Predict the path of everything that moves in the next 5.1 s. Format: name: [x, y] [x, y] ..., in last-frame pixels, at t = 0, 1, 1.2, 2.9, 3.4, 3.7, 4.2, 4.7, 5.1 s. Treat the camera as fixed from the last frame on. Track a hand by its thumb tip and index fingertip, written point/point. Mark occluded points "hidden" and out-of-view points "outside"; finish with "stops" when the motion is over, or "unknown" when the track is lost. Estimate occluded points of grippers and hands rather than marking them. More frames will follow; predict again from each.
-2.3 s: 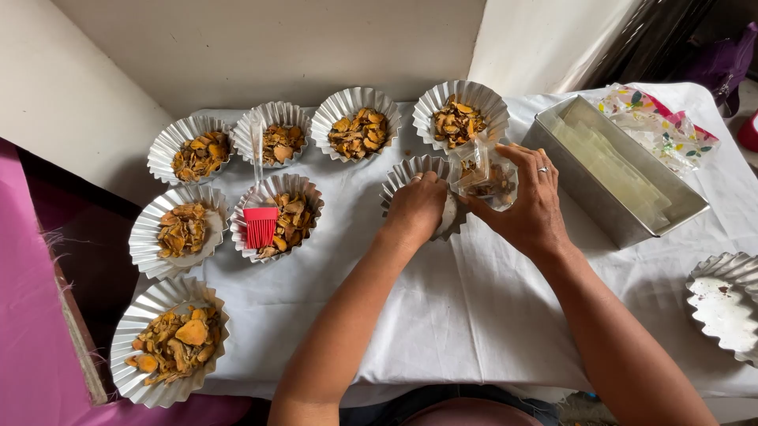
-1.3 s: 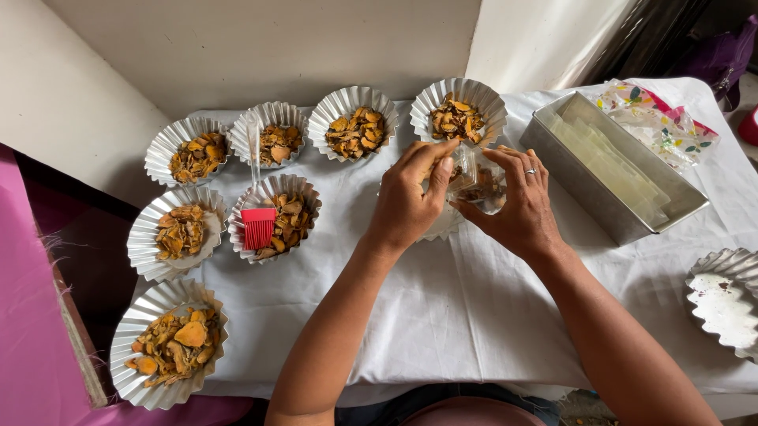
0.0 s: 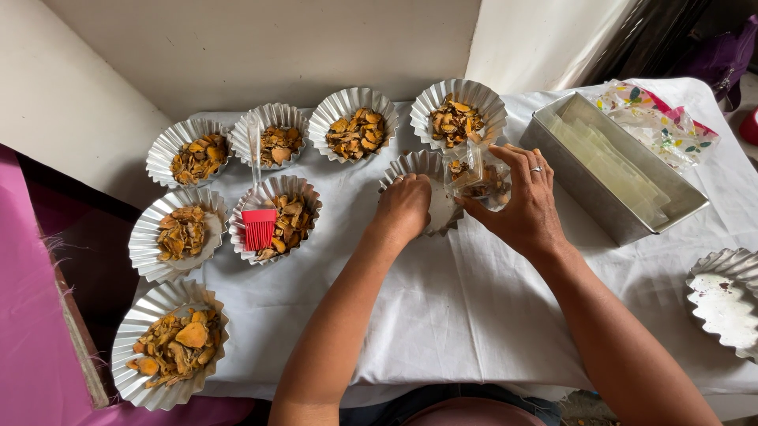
small clear plastic bag of dried slices: [478, 178] [475, 178] [479, 179] hidden hidden hidden [526, 186] [476, 212] [484, 223]
left hand: [415, 204]/[421, 200] [474, 184]/[469, 162] [480, 187]/[484, 145] [401, 184]/[403, 172] [398, 186]/[401, 175] [397, 186]/[401, 175] [437, 196]/[440, 172] [487, 209]/[477, 179] [480, 205]/[478, 199]

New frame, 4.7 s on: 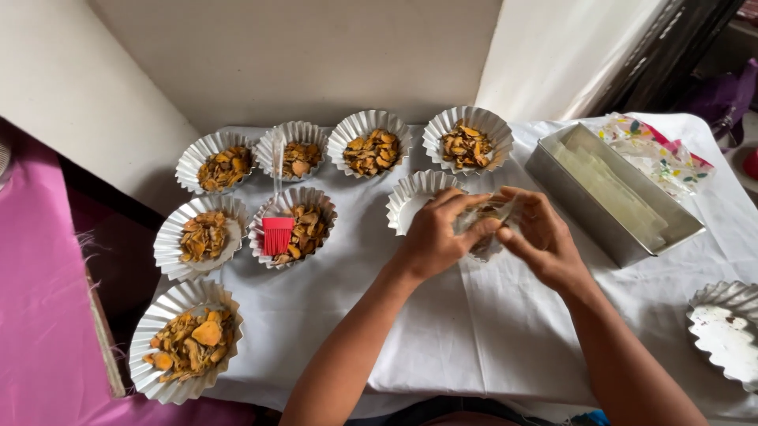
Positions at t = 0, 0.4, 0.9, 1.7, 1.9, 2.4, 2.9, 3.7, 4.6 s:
small clear plastic bag of dried slices: [488, 227] [495, 238] [495, 224] [497, 228] [499, 228] [493, 235] [501, 243] [505, 253] [492, 255]
left hand: [498, 225]/[489, 196] [492, 221]/[490, 214] [502, 234]/[490, 220] [483, 229]/[482, 220] [483, 229]/[479, 226] [476, 215]/[472, 211] [491, 223]/[486, 225] [495, 224]/[472, 236] [470, 212]/[446, 232]
right hand: [491, 236]/[501, 197] [499, 214]/[497, 226] [510, 209]/[496, 202] [513, 204]/[498, 204] [511, 204]/[497, 205] [494, 212]/[492, 216] [502, 216]/[505, 231] [521, 211]/[509, 233] [514, 208]/[501, 228]

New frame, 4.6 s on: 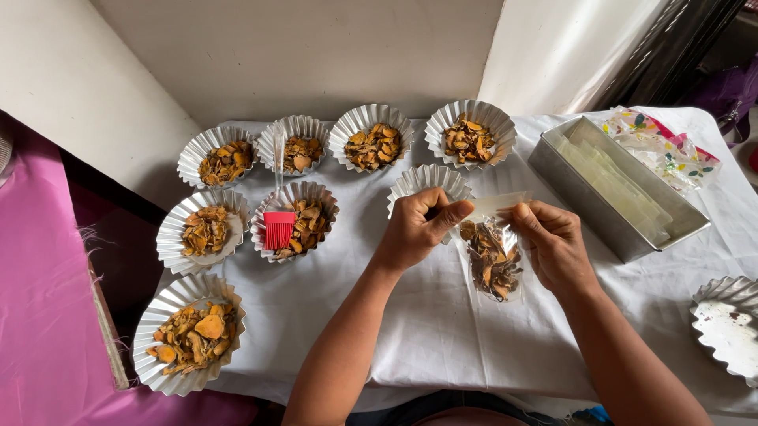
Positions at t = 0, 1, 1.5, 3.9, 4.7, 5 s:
small clear plastic bag of dried slices: [493, 251] [473, 232] [472, 231] hidden hidden hidden
fluted metal tin: [430, 201] [430, 201] [430, 201] [430, 201] [467, 208] [505, 208]
fluted metal tin of dried slices: [295, 221] [295, 221] [295, 221] [295, 221] [333, 222] [374, 227]
red silicone brush with clear handle: [280, 195] [280, 195] [280, 195] [280, 195] [325, 191] [364, 195]
left hand: [470, 207]/[446, 228] [469, 200]/[457, 209] [462, 199]/[455, 206] [395, 170]/[389, 169] [385, 220]/[380, 221] [419, 218]/[419, 222]
right hand: [515, 203]/[502, 223] [465, 203]/[471, 210] [489, 206]/[494, 207] [659, 313]/[671, 277] [476, 257]/[490, 232] [506, 251]/[531, 234]

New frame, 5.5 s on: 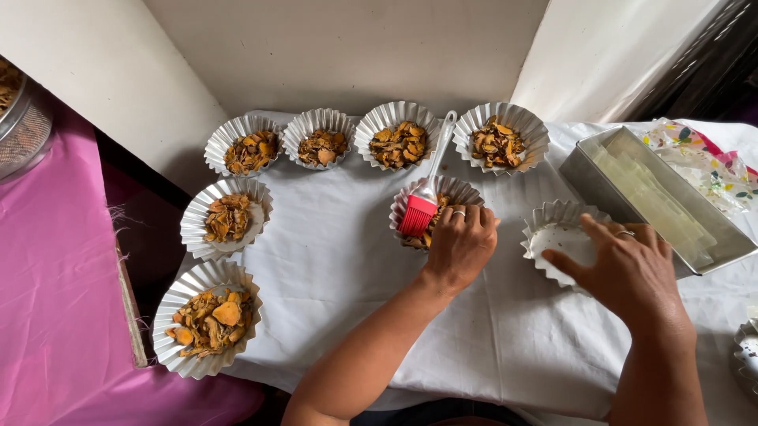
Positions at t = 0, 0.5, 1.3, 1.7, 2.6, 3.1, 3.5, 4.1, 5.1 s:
fluted metal tin: [568, 243] [560, 218] [557, 205] stops
fluted metal tin of dried slices: [437, 214] [454, 210] [462, 199] [454, 199] stops
red silicone brush with clear handle: [431, 181] [456, 166] [444, 168] [445, 160] [412, 151] [387, 158] [387, 157] [380, 161] [419, 177]
left hand: [498, 219]/[481, 228] [434, 185]/[435, 173] [417, 200]/[411, 181] [462, 163]/[438, 159] [421, 148]/[406, 148] [386, 150]/[381, 148] [394, 151]/[388, 148] [397, 154]/[387, 154] [455, 176]/[439, 171]
right hand: [545, 256]/[584, 216] [537, 256]/[528, 238] [525, 241]/[518, 222] [519, 243]/[508, 208] [500, 246]/[494, 224] [471, 211]/[472, 196] [482, 191]/[487, 192] [479, 207]/[482, 198] [477, 184]/[479, 176]

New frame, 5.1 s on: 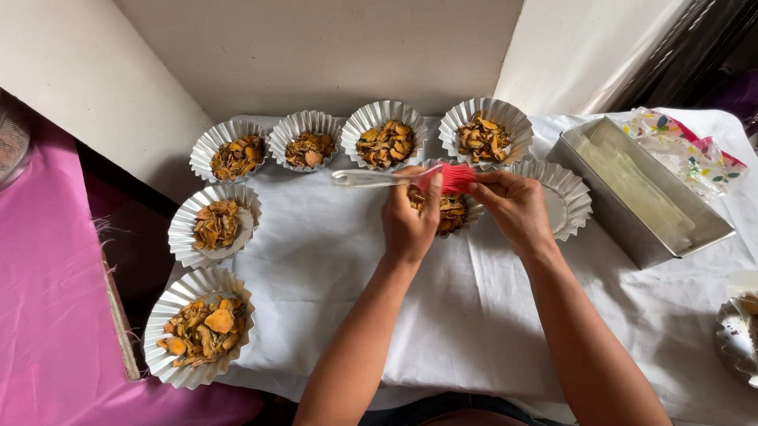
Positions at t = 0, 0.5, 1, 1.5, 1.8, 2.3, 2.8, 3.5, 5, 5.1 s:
red silicone brush with clear handle: [405, 179] [417, 205] [388, 183] [379, 181] [377, 180] [381, 178] [384, 200] [394, 194] [371, 185] [376, 185]
broad dried orange slice: [473, 182] [469, 185] [522, 213] stops
narrow dried orange slice: hidden hidden hidden hidden hidden hidden [453, 183] [474, 182] [541, 223] [541, 223]
left hand: [440, 177]/[424, 172] [461, 193]/[446, 189] [419, 180]/[406, 171] [415, 174]/[398, 166] [413, 173]/[398, 164] [418, 173]/[402, 165] [428, 186]/[409, 177] [437, 188]/[424, 180] [408, 180]/[395, 174] [413, 181]/[399, 173]
right hand: [463, 183]/[464, 175] [464, 184]/[467, 176] [552, 193]/[544, 193] [486, 184]/[483, 179] [455, 216]/[461, 209] [448, 205]/[453, 203] [453, 189]/[456, 182] [483, 183]/[481, 177] [507, 177]/[510, 174] [528, 186]/[527, 187]

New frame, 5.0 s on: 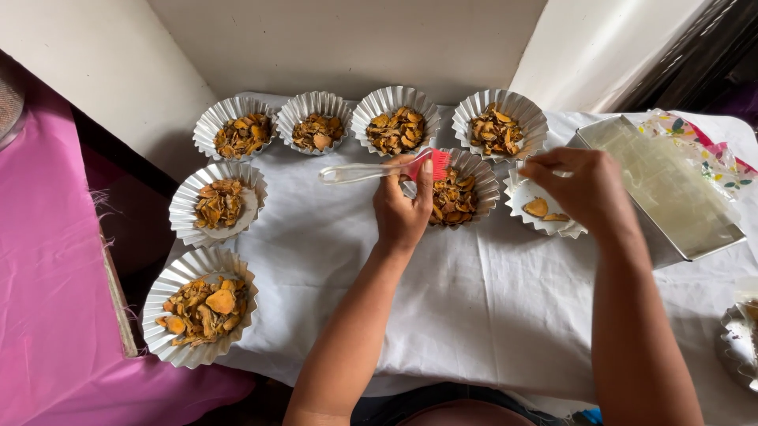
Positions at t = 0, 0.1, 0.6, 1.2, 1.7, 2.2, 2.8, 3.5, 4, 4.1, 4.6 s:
red silicone brush with clear handle: [388, 169] [393, 169] [385, 168] [386, 168] [392, 167] [417, 178] [397, 166] stops
small dried orange slice: hidden hidden hidden hidden [470, 188] [480, 179] [516, 211] [516, 211] [516, 211] [516, 211] hidden
long thin dried orange slice: hidden hidden hidden hidden hidden hidden hidden [463, 184] [538, 168] [539, 186] hidden
left hand: [426, 167]/[412, 159] [431, 168]/[416, 158] [425, 161]/[408, 154] [427, 162]/[410, 155] [433, 165]/[415, 156] [459, 179]/[442, 170] [431, 168]/[418, 158] [433, 169]/[416, 158] [423, 167]/[412, 159] [430, 170]/[415, 160] [429, 162]/[413, 154]
right hand: [526, 169]/[529, 166] [546, 180]/[543, 181] [433, 216]/[440, 212] [457, 195]/[454, 202] [473, 186]/[467, 181] [476, 183]/[471, 156] [541, 179]/[547, 165] [467, 191]/[468, 186] [561, 179]/[554, 179] [563, 184]/[559, 189] [477, 182]/[477, 184]

